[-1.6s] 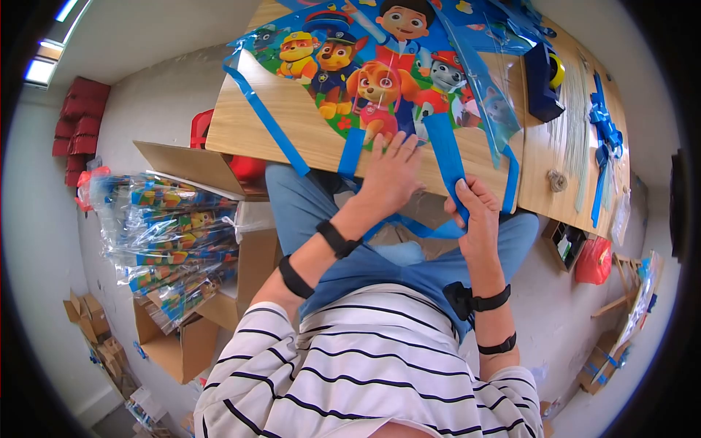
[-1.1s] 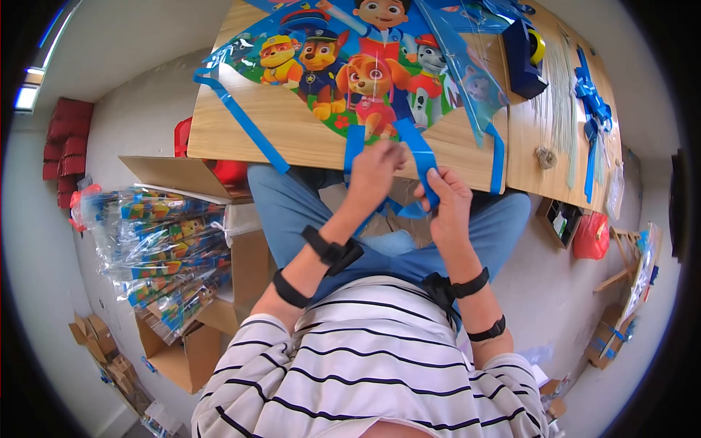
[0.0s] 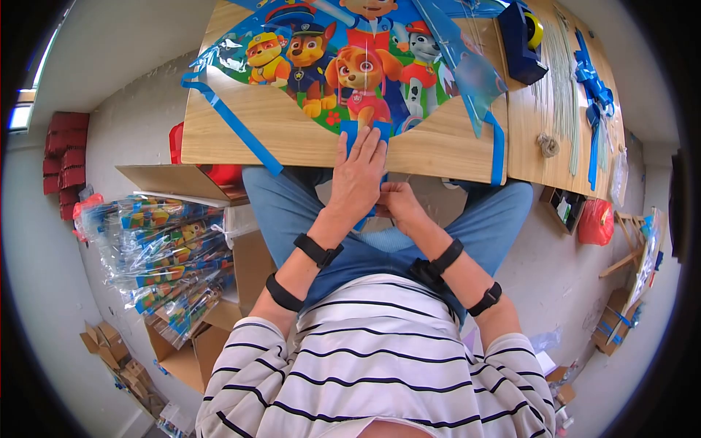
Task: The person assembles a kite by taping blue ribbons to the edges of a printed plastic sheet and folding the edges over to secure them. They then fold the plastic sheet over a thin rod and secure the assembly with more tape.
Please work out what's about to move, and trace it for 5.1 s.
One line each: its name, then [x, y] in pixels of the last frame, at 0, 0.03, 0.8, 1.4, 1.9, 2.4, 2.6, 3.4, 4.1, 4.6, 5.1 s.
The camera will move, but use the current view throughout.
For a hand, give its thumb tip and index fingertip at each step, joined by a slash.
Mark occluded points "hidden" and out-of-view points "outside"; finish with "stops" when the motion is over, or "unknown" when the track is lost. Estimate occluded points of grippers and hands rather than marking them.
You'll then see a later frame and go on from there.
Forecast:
right hand: [369, 193]/[370, 196] [369, 193]/[370, 196] [384, 197]/[389, 195] [380, 124]/[389, 120] [380, 125]/[389, 121] [379, 125]/[389, 120] [378, 126]/[389, 121] [379, 125]/[389, 121] [405, 96]/[408, 98] [549, 62]/[550, 66] [544, 61]/[545, 61]

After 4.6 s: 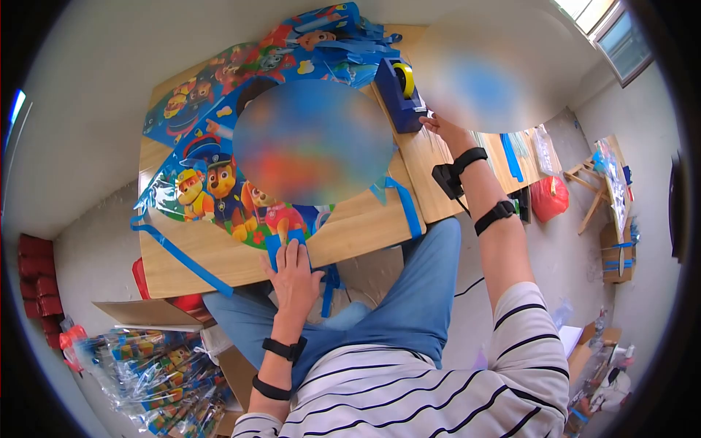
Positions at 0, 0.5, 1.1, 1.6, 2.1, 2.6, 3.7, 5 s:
piece of clear tape: hidden hidden hidden hidden hidden hidden [421, 115] [412, 127]
right hand: [425, 101]/[429, 103] [422, 102]/[424, 101] [430, 123]/[428, 125] [424, 121]/[424, 124] [428, 121]/[426, 119] [425, 123]/[423, 122] [424, 122]/[429, 127] [410, 132]/[409, 134]

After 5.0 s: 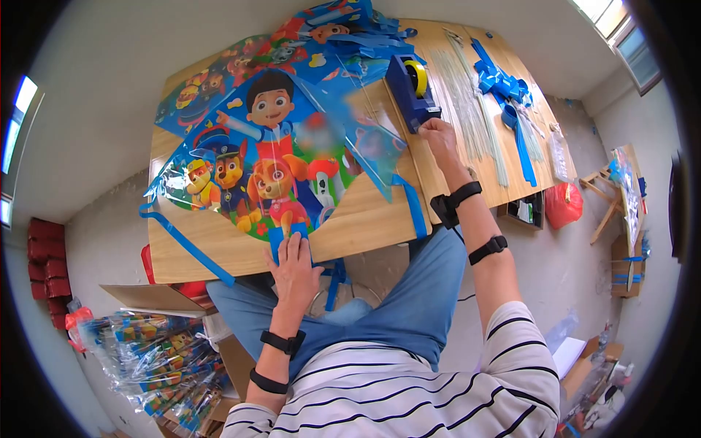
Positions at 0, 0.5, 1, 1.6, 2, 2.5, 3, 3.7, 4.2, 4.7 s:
blue ribbon tail: [300, 231] [294, 235] [268, 246] [259, 245] [259, 244] [258, 244] [258, 245] [258, 245] [258, 246] [260, 254]
piece of clear tape: [423, 124] [392, 131] [295, 222] stops
right hand: [420, 129]/[420, 131] [391, 126]/[392, 128] [298, 223]/[300, 221] [304, 220]/[307, 218] [305, 219]/[307, 217] [306, 215]/[306, 215] stops

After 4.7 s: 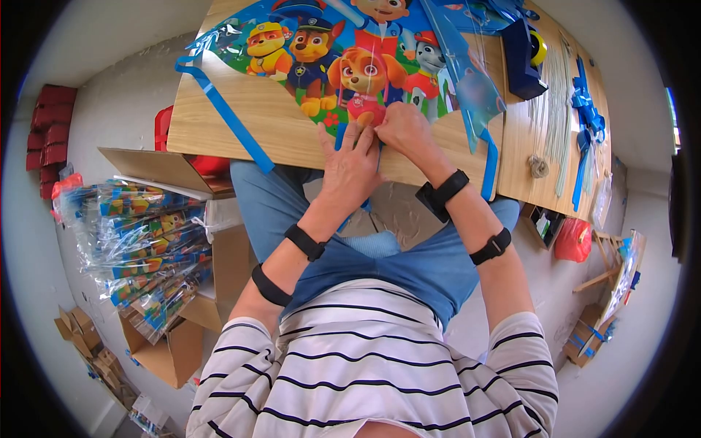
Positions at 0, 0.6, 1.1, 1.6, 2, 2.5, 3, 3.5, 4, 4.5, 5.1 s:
cartoon-printed plastic kite sheet: [372, 41] [372, 41] [372, 41] [372, 41] [372, 41] [372, 41] [378, 72] [360, 105] [381, 92] [356, 77] [274, 132]
blue ribbon tail: [378, 148] [379, 137] [380, 137] [379, 138] [377, 143] [370, 155] [362, 207] stops
piece of clear tape: [373, 128] [377, 128] [380, 128] [372, 128] [374, 130] [377, 142] hidden hidden hidden hidden hidden
left hand: [381, 178]/[376, 133] [382, 182]/[373, 139] [381, 181]/[374, 138] [382, 184]/[374, 142] [375, 196]/[371, 158] [375, 210]/[374, 172] [362, 170]/[347, 123] [353, 201]/[342, 157] outside outside unknown
right hand: [381, 123]/[389, 126] [389, 118]/[403, 127] [387, 127]/[402, 124] [371, 127]/[387, 123] [371, 133]/[387, 128] [379, 123]/[395, 122] [462, 123]/[469, 123] [505, 123]/[504, 120] [639, 143]/[640, 144] unknown

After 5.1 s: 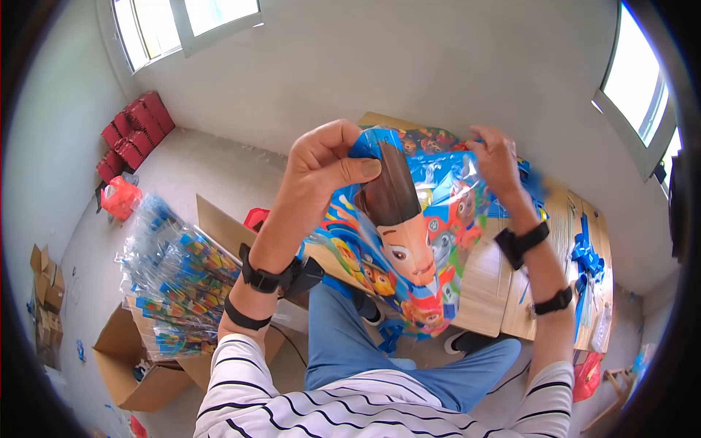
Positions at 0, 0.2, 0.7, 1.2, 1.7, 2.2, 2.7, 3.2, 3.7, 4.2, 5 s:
cartoon-printed plastic kite sheet: [405, 246] [401, 273] [400, 289] [407, 293] [405, 287] [400, 287] [400, 285] [386, 248] [379, 226] [385, 197] [406, 98]
blue ribbon tail: [390, 334] [390, 334] [390, 334] [390, 334] [390, 334] [390, 334] [390, 334] [390, 334] [390, 334] [542, 300] [568, 166]
left hand: [371, 166]/[368, 155] [401, 177]/[395, 169] [448, 201]/[446, 153] [456, 209]/[456, 170] [455, 210]/[451, 176] [444, 200]/[441, 175] [424, 198]/[433, 200] [399, 180]/[410, 177] [346, 139]/[343, 137] [276, 66]/[269, 71] outside
right hand: [473, 139]/[472, 135] [426, 205]/[429, 199] [437, 235]/[447, 238] [447, 251]/[460, 250] [451, 249]/[461, 249] [440, 248]/[452, 248] [428, 232]/[436, 226] [437, 245]/[444, 246] [476, 266]/[485, 252] [558, 294]/[561, 286] [607, 63]/[616, 64]

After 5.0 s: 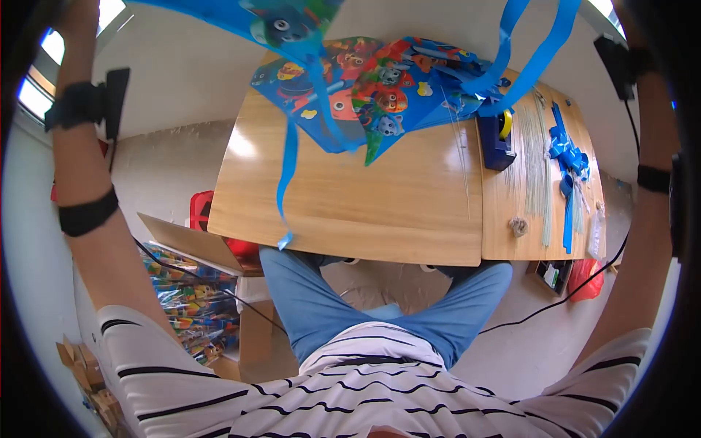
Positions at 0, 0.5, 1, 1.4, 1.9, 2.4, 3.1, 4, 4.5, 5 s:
cartoon-printed plastic kite sheet: [279, 22] [313, 64] [328, 6] [331, 43] [341, 175] [340, 186] [335, 184] [334, 187] [343, 187] [350, 185]
blue ribbon tail: [537, 60] [510, 134] [505, 35] [503, 46] [465, 206] [458, 201] stops

